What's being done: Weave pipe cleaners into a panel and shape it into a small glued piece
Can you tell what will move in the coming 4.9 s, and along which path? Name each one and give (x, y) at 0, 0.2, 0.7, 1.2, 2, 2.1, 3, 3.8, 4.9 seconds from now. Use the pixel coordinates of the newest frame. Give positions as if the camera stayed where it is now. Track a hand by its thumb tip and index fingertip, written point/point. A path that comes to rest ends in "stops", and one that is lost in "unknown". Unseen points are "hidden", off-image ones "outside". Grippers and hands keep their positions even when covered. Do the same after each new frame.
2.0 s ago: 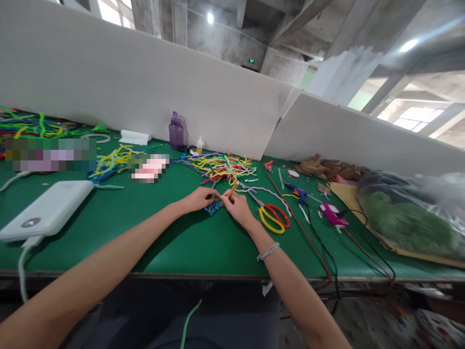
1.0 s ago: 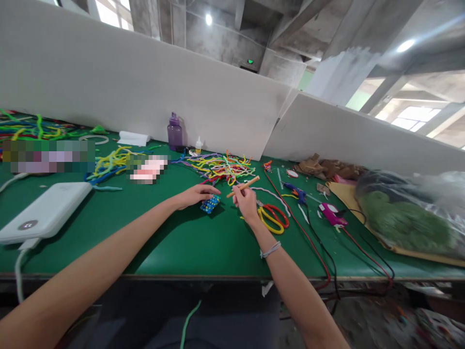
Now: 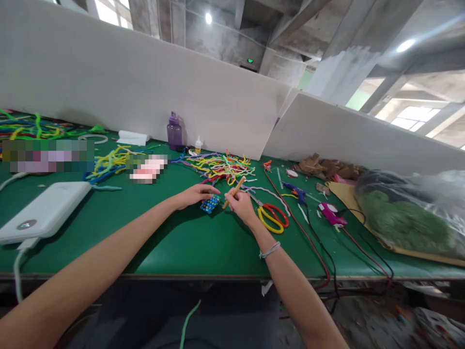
wooden stick: (234, 193) (229, 196) (233, 194) (230, 196) (232, 195) (231, 195) (233, 194) (231, 196) (222, 200)
left hand: (215, 197)/(220, 194) (215, 197)/(220, 195) (214, 197)/(220, 194) (214, 197)/(220, 195) (215, 204)/(220, 200) (215, 204)/(220, 201) (216, 204)/(220, 201) (215, 204)/(219, 202) (214, 207)/(216, 204)
right hand: (227, 195)/(227, 200) (224, 199)/(224, 204) (225, 197)/(226, 203) (225, 198)/(226, 203) (224, 199)/(224, 201) (223, 199)/(223, 202) (226, 197)/(226, 199) (221, 200)/(220, 204) (215, 207)/(212, 211)

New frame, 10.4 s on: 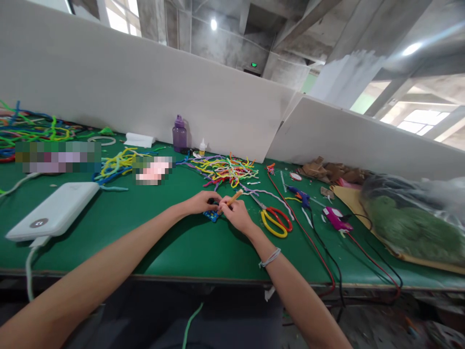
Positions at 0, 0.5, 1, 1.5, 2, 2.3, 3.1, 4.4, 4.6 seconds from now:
blue woven pipe-cleaner piece: (212, 214) (212, 214) (211, 214) (211, 214) (214, 213) (212, 213) (217, 203) (221, 203) (221, 202)
wooden stick: (232, 200) (232, 202) (225, 205) (225, 205) (241, 195) (243, 194) (242, 204) stops
left hand: (219, 208)/(221, 206) (220, 208)/(222, 206) (220, 208)/(222, 205) (220, 208)/(223, 205) (221, 210)/(224, 205) (220, 213)/(225, 204) (222, 201)/(224, 191) (221, 203)/(223, 198) (220, 202)/(222, 196)
right hand: (223, 204)/(220, 209) (221, 206)/(218, 212) (219, 209)/(215, 214) (218, 210)/(215, 216) (231, 196)/(227, 201) (233, 192)/(230, 197) (227, 199)/(228, 193) stops

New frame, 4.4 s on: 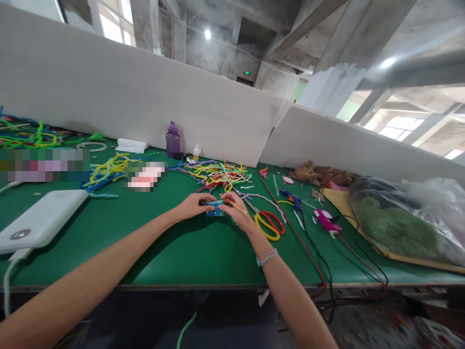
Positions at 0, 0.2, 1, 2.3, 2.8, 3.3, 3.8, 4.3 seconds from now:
blue woven pipe-cleaner piece: (215, 208) (215, 208) (213, 216) (216, 218) (212, 218) stops
wooden stick: (234, 205) (236, 205) (234, 207) (232, 215) stops
blue hot glue gun: (294, 199) (294, 199) (294, 199) (289, 194) (292, 188) (246, 204) (236, 209) (235, 209)
left hand: (215, 208)/(217, 203) (214, 207)/(216, 201) (215, 216)/(217, 214) (211, 214)/(220, 215) (210, 212)/(216, 215) (210, 210)/(217, 212) stops
right hand: (220, 206)/(223, 199) (222, 203)/(223, 199) (220, 210)/(220, 206) (287, 193)/(297, 200) (291, 191)/(300, 197) (252, 214)/(260, 208) (244, 220)/(250, 212) (244, 220)/(249, 212)

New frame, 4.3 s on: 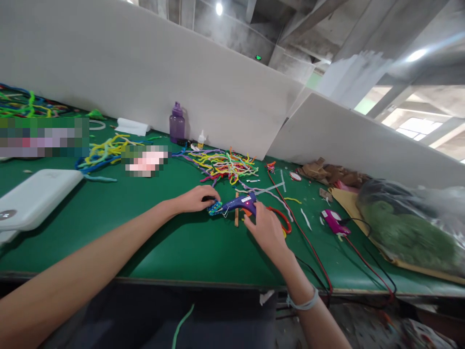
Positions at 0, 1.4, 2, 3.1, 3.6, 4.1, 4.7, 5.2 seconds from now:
wooden stick: (237, 209) (237, 209) (237, 209) (237, 209) (237, 209) (237, 209) (236, 209) (234, 195)
blue hot glue gun: (243, 204) (245, 203) (247, 203) (260, 197) (307, 178) (297, 193) (301, 201) (301, 201)
right hand: (248, 215)/(254, 207) (252, 214)/(255, 207) (254, 214)/(258, 206) (262, 206)/(268, 204) (306, 183)/(308, 195) (295, 194)/(305, 201) (242, 209)/(238, 209) (232, 197)/(231, 195)

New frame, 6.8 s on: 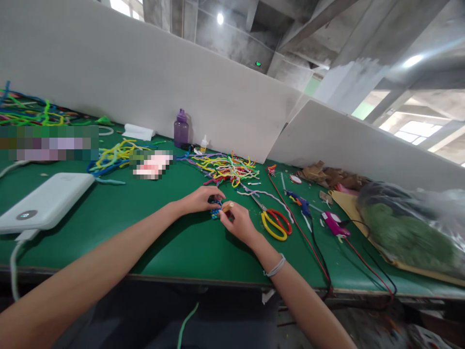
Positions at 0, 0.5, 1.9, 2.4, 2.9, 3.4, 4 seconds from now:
wooden stick: (226, 207) (225, 233) (241, 203) (234, 202) (234, 204) (243, 201) (233, 202)
right hand: (222, 213)/(222, 214) (220, 227)/(210, 217) (237, 204)/(234, 204) (229, 206)/(229, 207) (229, 206)/(228, 207) (238, 200)/(236, 201) (228, 206)/(228, 209)

